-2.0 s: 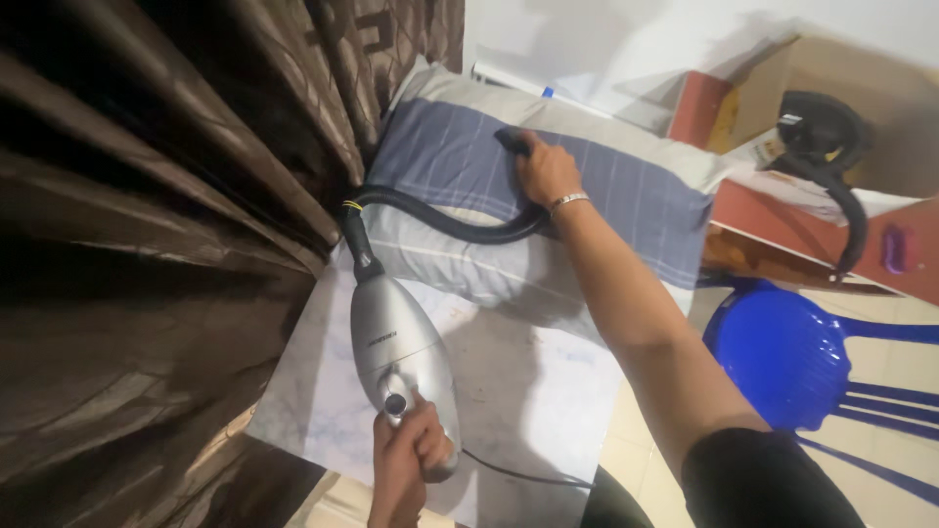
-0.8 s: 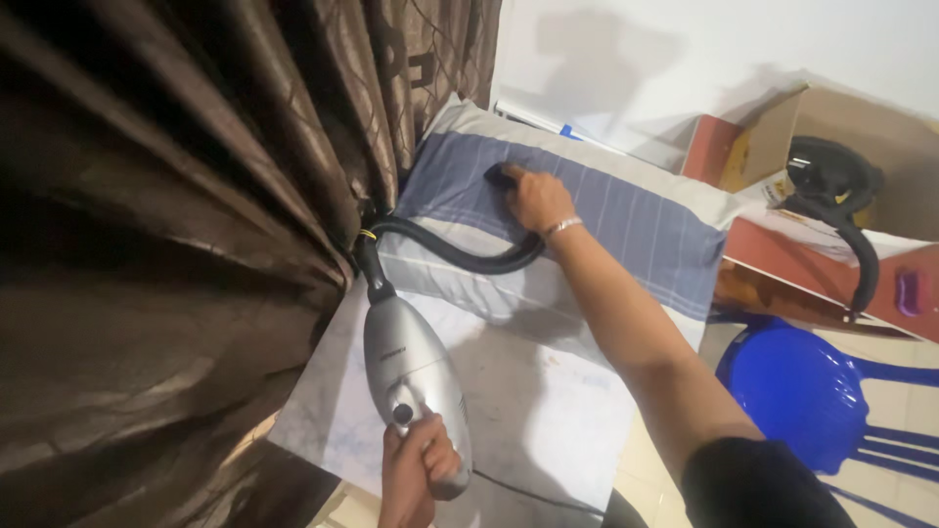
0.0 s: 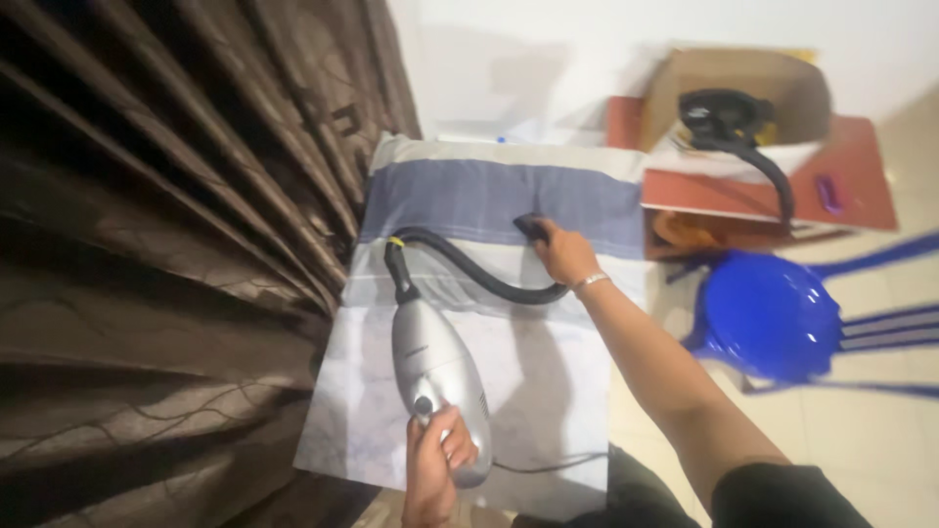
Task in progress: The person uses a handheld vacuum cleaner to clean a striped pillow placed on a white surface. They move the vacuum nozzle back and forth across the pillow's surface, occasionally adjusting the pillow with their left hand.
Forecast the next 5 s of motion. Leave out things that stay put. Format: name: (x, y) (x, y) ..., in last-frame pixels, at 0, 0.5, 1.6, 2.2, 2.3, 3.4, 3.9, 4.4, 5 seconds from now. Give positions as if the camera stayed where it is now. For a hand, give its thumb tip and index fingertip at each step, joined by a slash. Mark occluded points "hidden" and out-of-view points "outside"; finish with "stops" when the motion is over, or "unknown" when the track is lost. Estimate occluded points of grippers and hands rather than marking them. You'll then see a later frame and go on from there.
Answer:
silver handheld vacuum with black hose: (434, 364) (486, 313) (532, 343) (520, 323) (524, 322) (475, 343) (495, 317) (527, 349) (484, 307)
left hand: (450, 409)/(450, 429) (517, 362)/(514, 368) (577, 392)/(576, 405) (574, 350)/(575, 365) (576, 346)/(575, 362) (515, 372)/(517, 382) (548, 337)/(551, 347) (588, 370)/(588, 379) (527, 308)/(534, 317)
right hand: (538, 240)/(536, 219) (596, 201)/(599, 184) (606, 262)/(602, 238) (574, 180)/(574, 163) (580, 183)/(578, 166) (540, 199)/(534, 184) (531, 166)/(528, 146) (546, 257)/(530, 238) (479, 165)/(470, 151)

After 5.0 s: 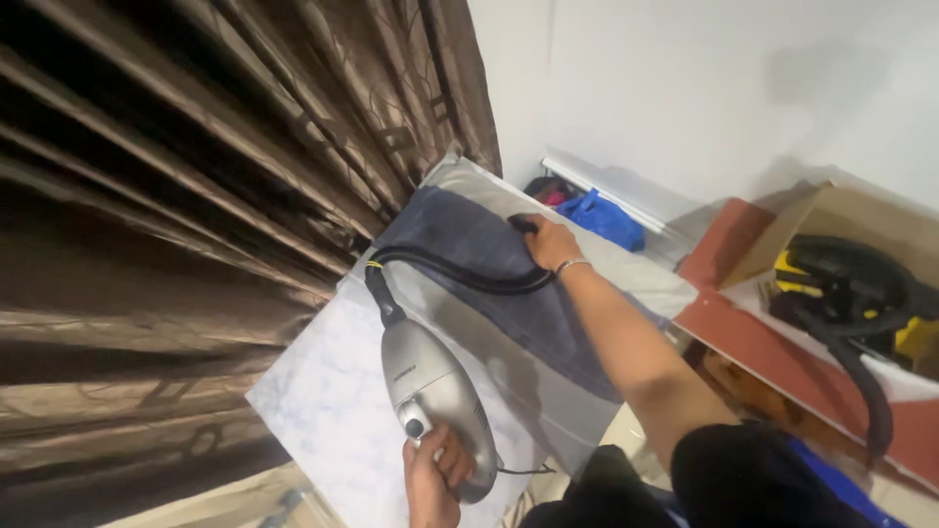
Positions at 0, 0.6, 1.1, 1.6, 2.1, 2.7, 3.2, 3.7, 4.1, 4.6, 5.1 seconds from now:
silver handheld vacuum with black hose: (428, 384) (414, 410) (393, 420) (400, 378) (383, 360) (389, 360) (373, 434) (413, 483) (359, 466) (325, 454) (409, 459)
left hand: (439, 423)/(442, 435) (422, 457)/(424, 461) (402, 484)/(403, 486) (409, 412)/(412, 425) (404, 384)/(407, 393) (404, 384)/(407, 392) (382, 474)/(385, 481) outside (365, 513)/(364, 523) (330, 493)/(331, 498) outside
right hand: (528, 234)/(528, 216) (513, 275)/(510, 251) (484, 310)/(480, 289) (488, 217)/(487, 199) (421, 256)/(411, 244) (445, 199)/(440, 187) (446, 310)/(434, 289) (529, 377)/(526, 348) (450, 325)/(442, 303) (413, 297)/(408, 274) (558, 401)/(566, 372)

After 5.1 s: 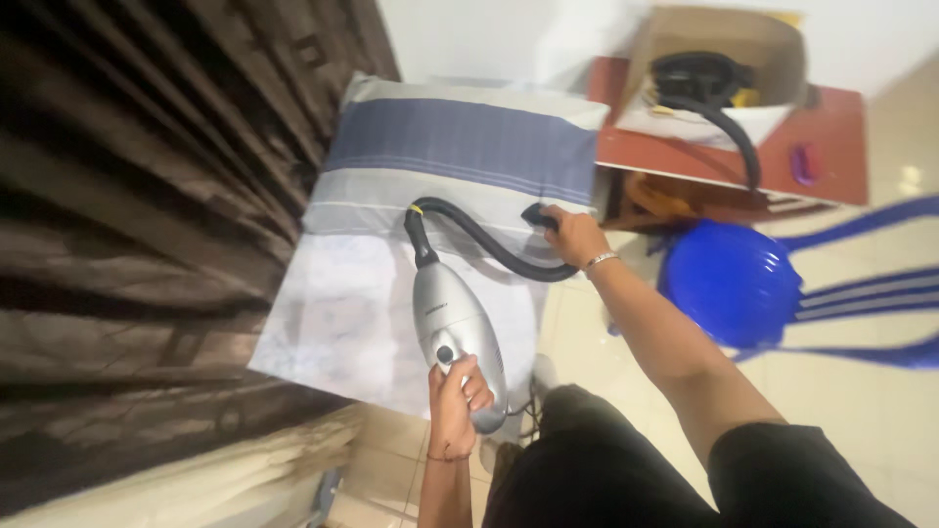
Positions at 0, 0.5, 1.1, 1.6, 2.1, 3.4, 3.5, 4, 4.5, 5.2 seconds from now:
silver handheld vacuum with black hose: (453, 321) (469, 297) (503, 277) (495, 276) (448, 262) (449, 327) (433, 325) (412, 320) (426, 330) (393, 337)
left hand: (472, 356)/(470, 369) (498, 321)/(496, 336) (548, 286)/(551, 302) (538, 285)/(544, 301) (489, 250)/(498, 256) (483, 330)/(491, 338) (460, 319)/(463, 326) (442, 319)/(448, 327) (457, 354)/(463, 365) (414, 342)/(418, 349)
right hand: (548, 235)/(544, 212) (561, 189)/(559, 169) (544, 146)/(543, 128) (517, 173)/(502, 156) (416, 159)/(396, 149) (437, 205)/(418, 193) (406, 190)/(386, 178) (372, 185)/(356, 176) (471, 213)/(458, 193) (375, 203)/(362, 189)

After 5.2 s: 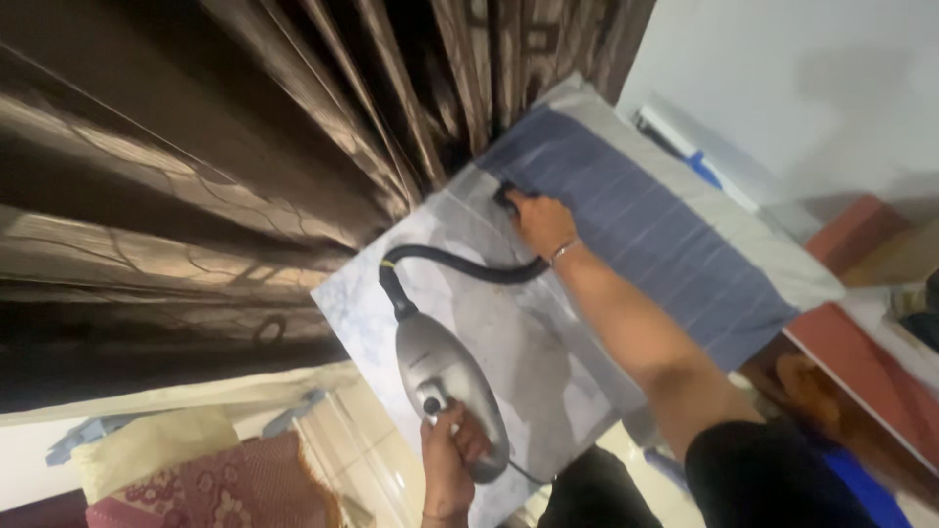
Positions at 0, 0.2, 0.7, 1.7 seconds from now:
silver handheld vacuum with black hose: (443, 374) (439, 383) (501, 420) (545, 383)
left hand: (457, 405)/(457, 412) (450, 417)/(447, 432) (495, 485)/(486, 496) (563, 433)/(558, 438)
right hand: (512, 218)/(509, 195) (533, 230)/(530, 203) (657, 367)/(671, 338) (666, 278)/(666, 248)

